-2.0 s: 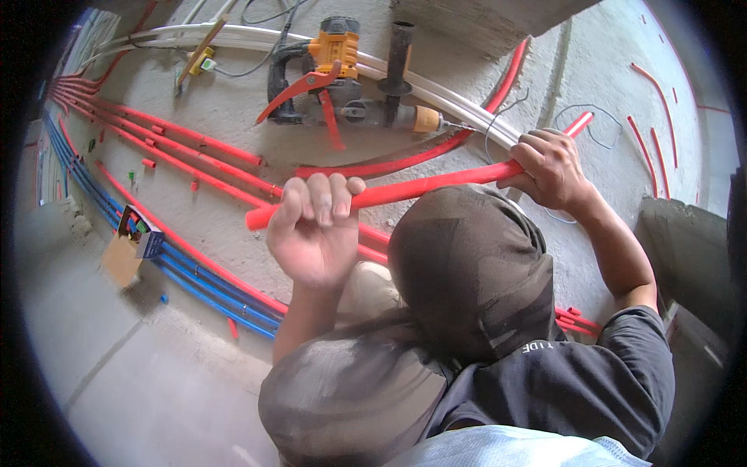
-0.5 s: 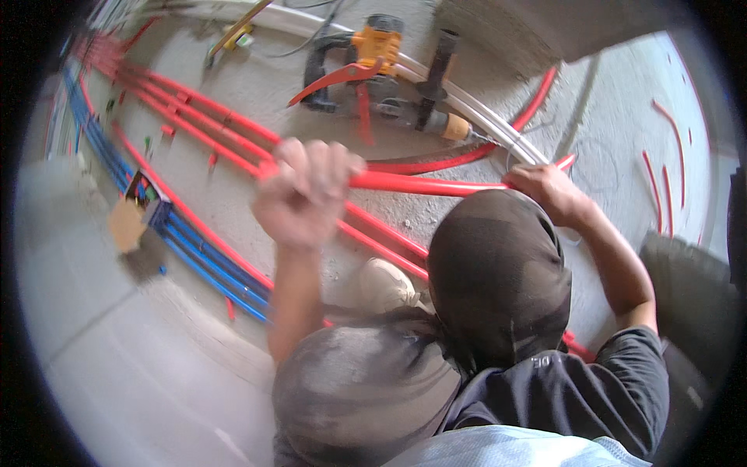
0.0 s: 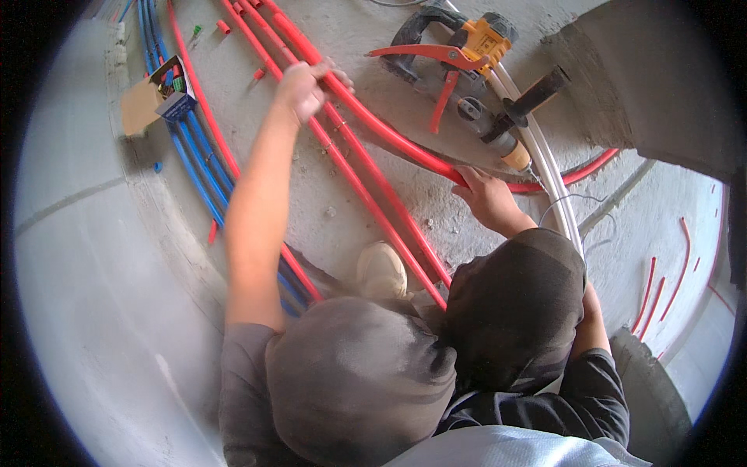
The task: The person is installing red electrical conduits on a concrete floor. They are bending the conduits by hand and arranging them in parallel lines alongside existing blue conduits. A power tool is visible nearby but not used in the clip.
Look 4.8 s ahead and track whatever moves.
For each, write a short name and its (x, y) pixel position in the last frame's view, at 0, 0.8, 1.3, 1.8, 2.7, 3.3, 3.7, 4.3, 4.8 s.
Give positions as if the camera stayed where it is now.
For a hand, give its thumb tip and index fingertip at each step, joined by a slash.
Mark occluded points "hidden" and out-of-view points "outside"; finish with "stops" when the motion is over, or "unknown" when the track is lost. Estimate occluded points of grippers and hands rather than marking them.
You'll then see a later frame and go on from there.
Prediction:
bent red conduit piece: (385, 132) (377, 119) (385, 128) (387, 131) (370, 116) (380, 125) (379, 126) (373, 117) (375, 120)
left hand: (328, 60)/(335, 66) (324, 48)/(308, 45) (323, 52)/(320, 58) (321, 51)/(317, 57) (327, 56)/(322, 61) (329, 57)/(319, 67) (329, 58)/(318, 68) (333, 58)/(324, 66) (327, 52)/(322, 59)
right hand: (455, 190)/(457, 168) (457, 176)/(459, 161) (457, 180)/(466, 165) (457, 177)/(460, 162) (444, 170)/(443, 153) (445, 174)/(447, 158) (444, 176)/(447, 162) (448, 175)/(452, 161) (445, 173)/(448, 155)

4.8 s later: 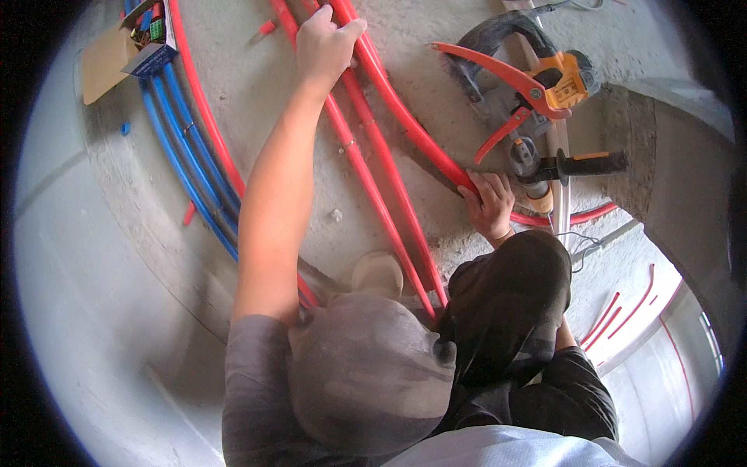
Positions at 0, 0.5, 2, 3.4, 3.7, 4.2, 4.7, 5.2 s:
left hand: (363, 20)/(352, 24) (360, 16)/(350, 19) (360, 19)/(338, 20) (349, 19)/(335, 23) (346, 20)/(339, 25) (345, 13)/(337, 19) (346, 13)/(337, 18) (361, 14)/(336, 18)

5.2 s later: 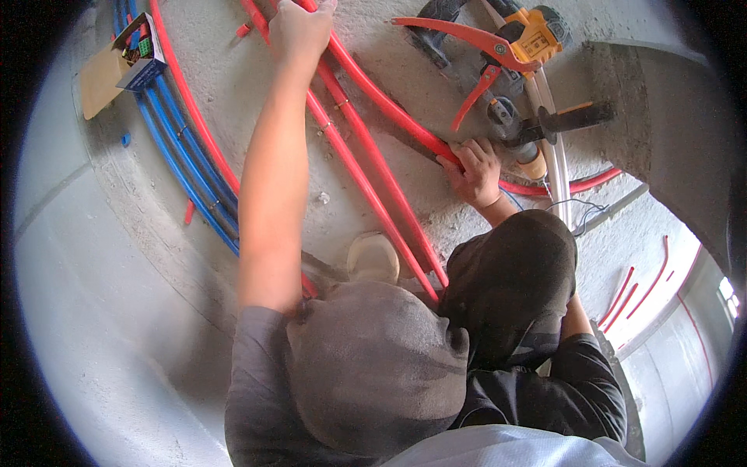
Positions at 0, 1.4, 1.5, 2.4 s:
bent red conduit piece: (385, 105) (361, 73) (357, 76) (368, 90)
left hand: (329, 6)/(308, 13) (394, 118)/(401, 105) (391, 121)/(397, 107) (380, 116)/(394, 99)

